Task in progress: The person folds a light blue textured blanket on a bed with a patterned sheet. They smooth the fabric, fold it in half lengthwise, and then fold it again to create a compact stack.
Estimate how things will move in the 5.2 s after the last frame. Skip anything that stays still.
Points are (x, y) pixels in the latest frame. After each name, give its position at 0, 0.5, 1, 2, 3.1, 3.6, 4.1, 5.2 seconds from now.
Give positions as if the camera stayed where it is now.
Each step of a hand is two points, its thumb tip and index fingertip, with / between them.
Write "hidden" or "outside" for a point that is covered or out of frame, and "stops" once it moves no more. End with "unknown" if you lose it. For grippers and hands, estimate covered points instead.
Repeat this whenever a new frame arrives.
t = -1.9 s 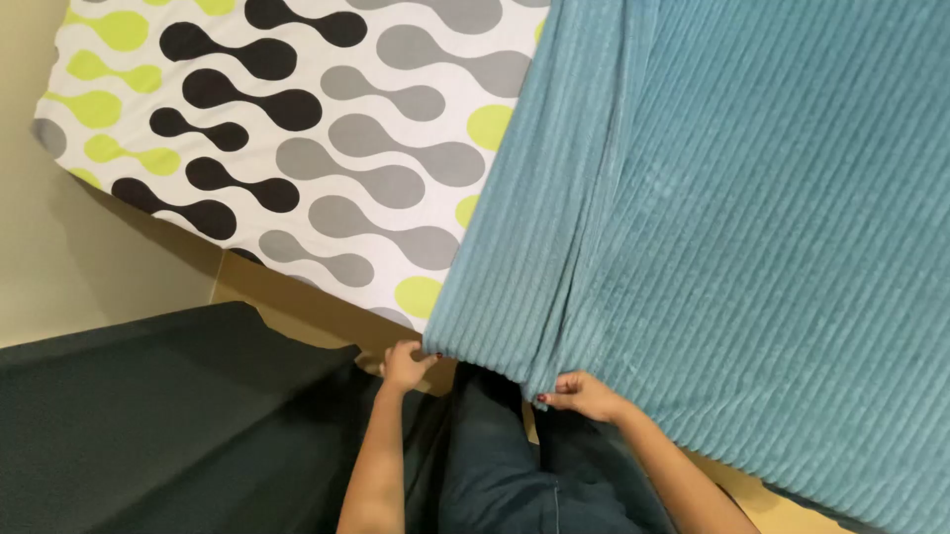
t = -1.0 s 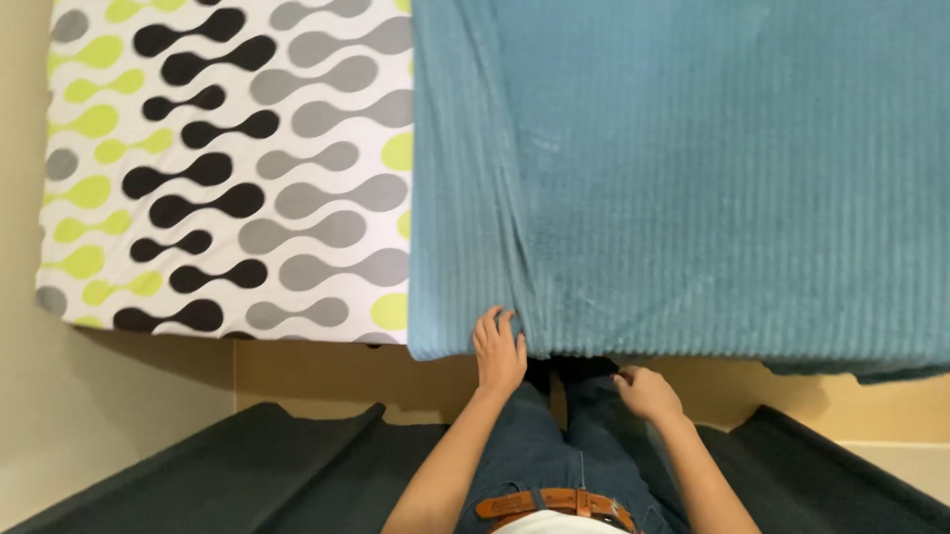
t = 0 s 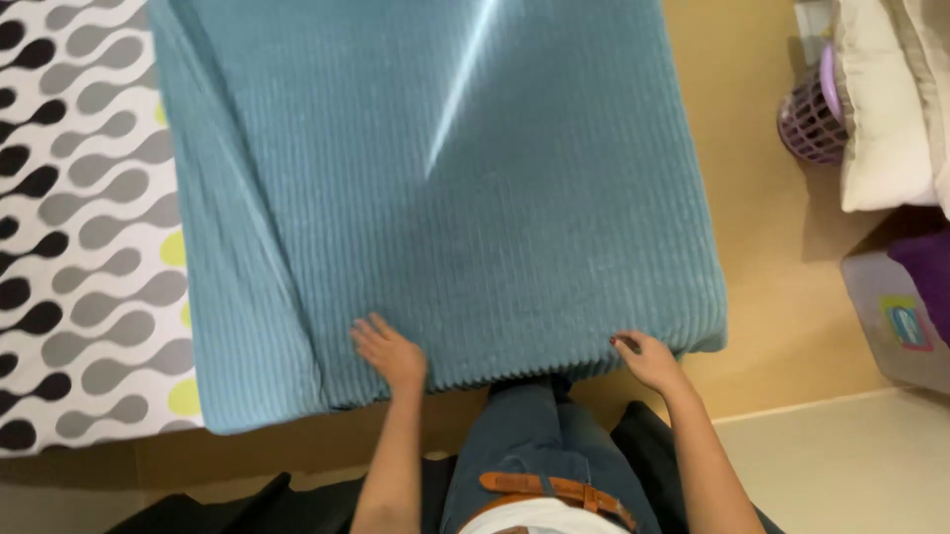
light blue ribbed blanket: (438, 185) (441, 133) (395, 179) (395, 179) (395, 179) (395, 179) (395, 179) outside
left hand: (401, 337)/(368, 315) (660, 304)/(662, 257) (722, 266)/(666, 228) outside outside outside outside outside
right hand: (615, 343)/(616, 335) (726, 316)/(724, 314) (884, 210)/(856, 227) outside outside outside outside outside

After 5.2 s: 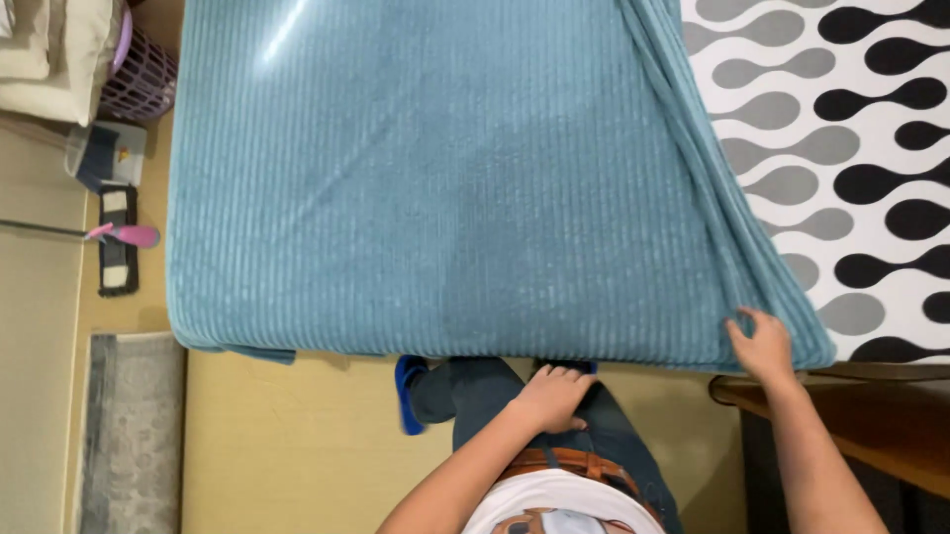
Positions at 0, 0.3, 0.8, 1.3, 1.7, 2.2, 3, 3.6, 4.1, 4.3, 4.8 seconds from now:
light blue ribbed blanket: (445, 178) (450, 174) (464, 171) (459, 138) (438, 160) (437, 173) (427, 188) (431, 182) (432, 182) (437, 180) (425, 179)
left hand: (583, 432)/(596, 377) (585, 418)/(572, 364) (572, 408)/(551, 350) (659, 427)/(647, 355) (596, 396)/(597, 366) (610, 449)/(607, 434) (586, 356)/(587, 356) (576, 371)/(576, 368) (576, 344)/(577, 358) (541, 354)/(546, 366) (528, 360)/(536, 384)
right hand: (726, 322)/(740, 307) (804, 350)/(848, 336) (787, 338)/(812, 336) (646, 351)/(644, 345) (595, 368)/(595, 363) (572, 400)/(579, 395) (627, 309)/(652, 300) (685, 341)/(680, 344) (662, 293)/(665, 303) (674, 304)/(671, 321) (665, 291)/(670, 291)

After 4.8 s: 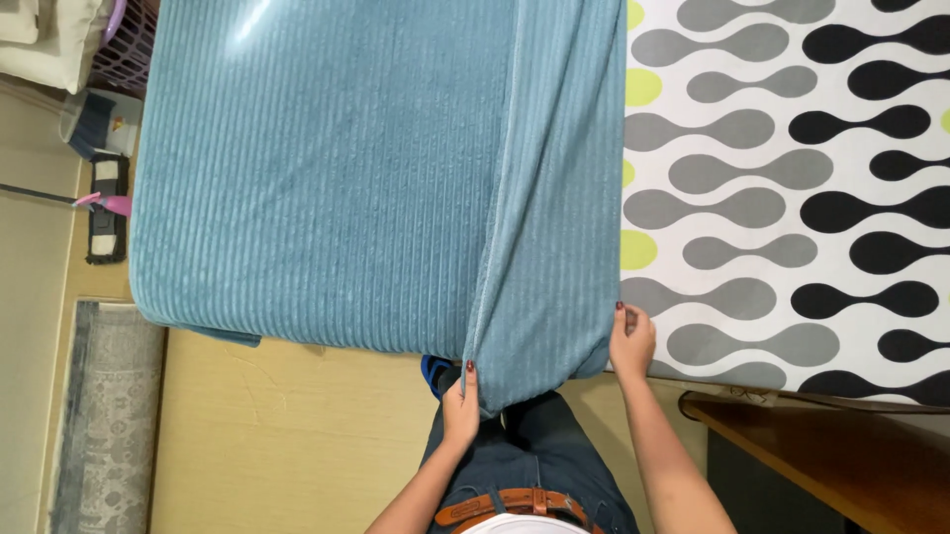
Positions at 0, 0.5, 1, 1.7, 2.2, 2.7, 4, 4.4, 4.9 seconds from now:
light blue ribbed blanket: (383, 178) (389, 170) (393, 175) (390, 188) (393, 193) (399, 188) (390, 210) (400, 214) (398, 221)
left hand: (469, 369)/(478, 392) (477, 376)/(484, 392) (493, 379)/(501, 385) (488, 412)/(497, 405) (485, 424)/(493, 415) (477, 431)/(483, 424) (478, 374)/(474, 375) (477, 356)/(464, 346) (485, 302)/(483, 317)
right hand: (619, 310)/(625, 310) (615, 271)/(619, 277) (638, 288)/(633, 296) (634, 342)/(624, 347) (607, 370)/(606, 361) (626, 392)/(620, 381) (615, 390)/(616, 387) (641, 351)/(657, 344) (633, 298)/(633, 298)

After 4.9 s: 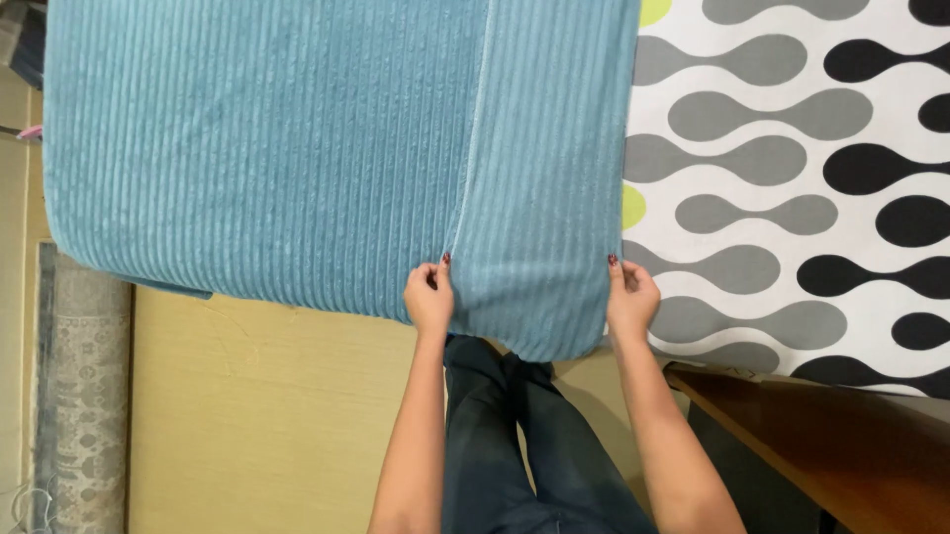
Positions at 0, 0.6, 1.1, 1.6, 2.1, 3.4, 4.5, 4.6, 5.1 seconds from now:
light blue ribbed blanket: (338, 160) (335, 186) (336, 195) (340, 199) (345, 193) (354, 202) (337, 204) (339, 203) (348, 205)
left hand: (444, 260)/(442, 277) (447, 357)/(429, 361) (478, 393)/(485, 369) (497, 358)/(501, 335) (498, 363)/(499, 333) (512, 362)/(514, 338) (524, 351)/(519, 331) (516, 358)/(515, 336) (514, 377)/(519, 338)
right hand: (615, 262)/(615, 262) (615, 336)/(619, 336) (532, 392)/(533, 373) (533, 371)/(531, 345) (534, 370)/(538, 352) (534, 369)/(539, 338) (535, 363)/(534, 333) (536, 358)/(536, 331) (534, 377)/(532, 343)

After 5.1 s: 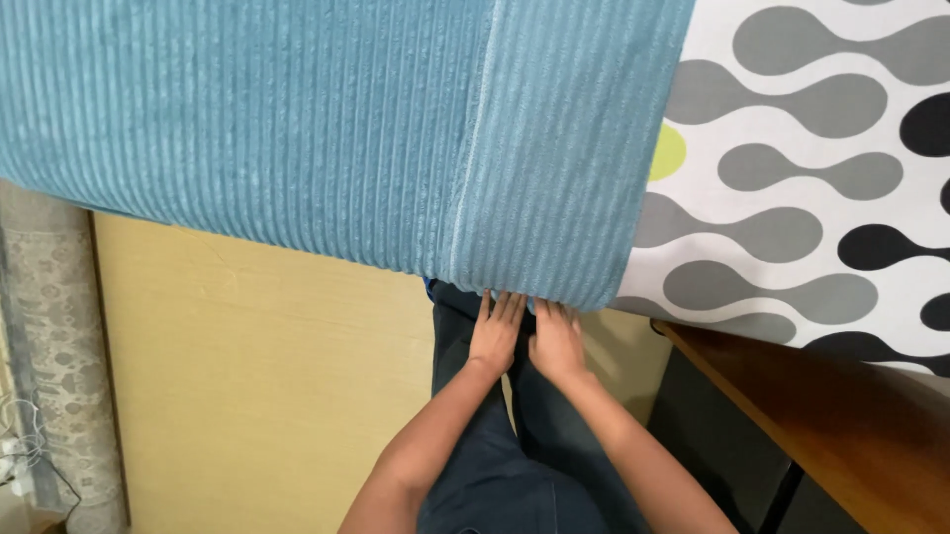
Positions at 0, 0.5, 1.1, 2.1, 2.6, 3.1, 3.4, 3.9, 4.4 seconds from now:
light blue ribbed blanket: (334, 131) (343, 128) (346, 130) (326, 109) (332, 118) (345, 125) (340, 138) (376, 163) (372, 165)
left hand: (515, 333)/(524, 292) (516, 322)/(524, 297) (527, 303)/(523, 288) (518, 327)/(523, 298) (529, 306)/(529, 293) (529, 316)/(525, 292) (497, 335)/(512, 299) (512, 322)/(511, 285) (509, 312)/(505, 280)
right hand: (537, 336)/(538, 299) (530, 325)/(534, 296) (527, 321)/(534, 308) (529, 317)/(532, 308) (534, 329)/(537, 310) (533, 327)/(536, 301) (554, 339)/(549, 304) (541, 329)/(533, 289) (544, 325)/(543, 286)

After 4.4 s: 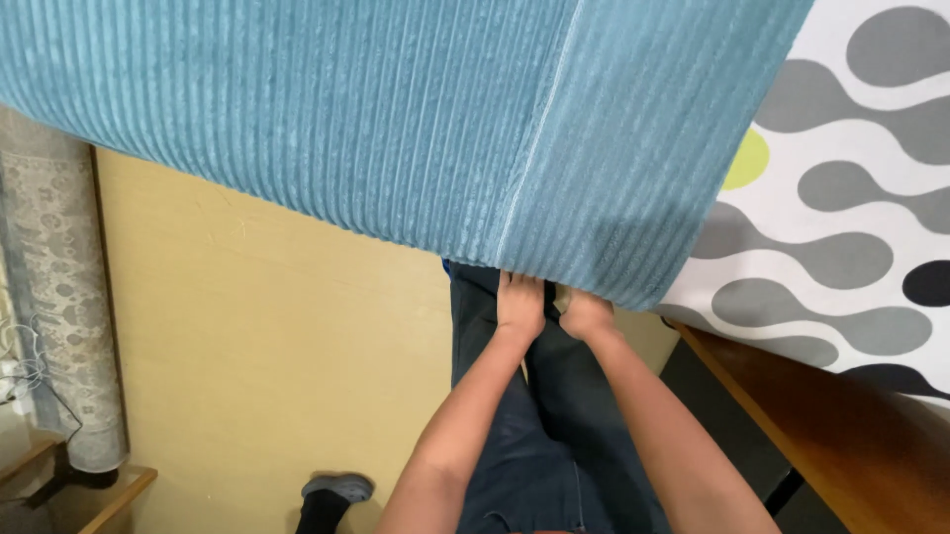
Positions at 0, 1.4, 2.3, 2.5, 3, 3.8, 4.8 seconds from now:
light blue ribbed blanket: (408, 122) (398, 109) (424, 132) (427, 124) (429, 127) (434, 133) (455, 123)
left hand: (537, 294)/(537, 261) (530, 302)/(542, 264) (483, 298)/(496, 261) (493, 286)/(498, 258) (506, 256)/(505, 238) (490, 293)/(502, 262) (499, 273)/(508, 250)
right hand: (571, 310)/(574, 270) (552, 290)/(556, 277) (534, 301)/(531, 262) (528, 287)/(529, 268) (507, 288)/(530, 251) (535, 309)/(515, 268) (511, 276)/(511, 248)

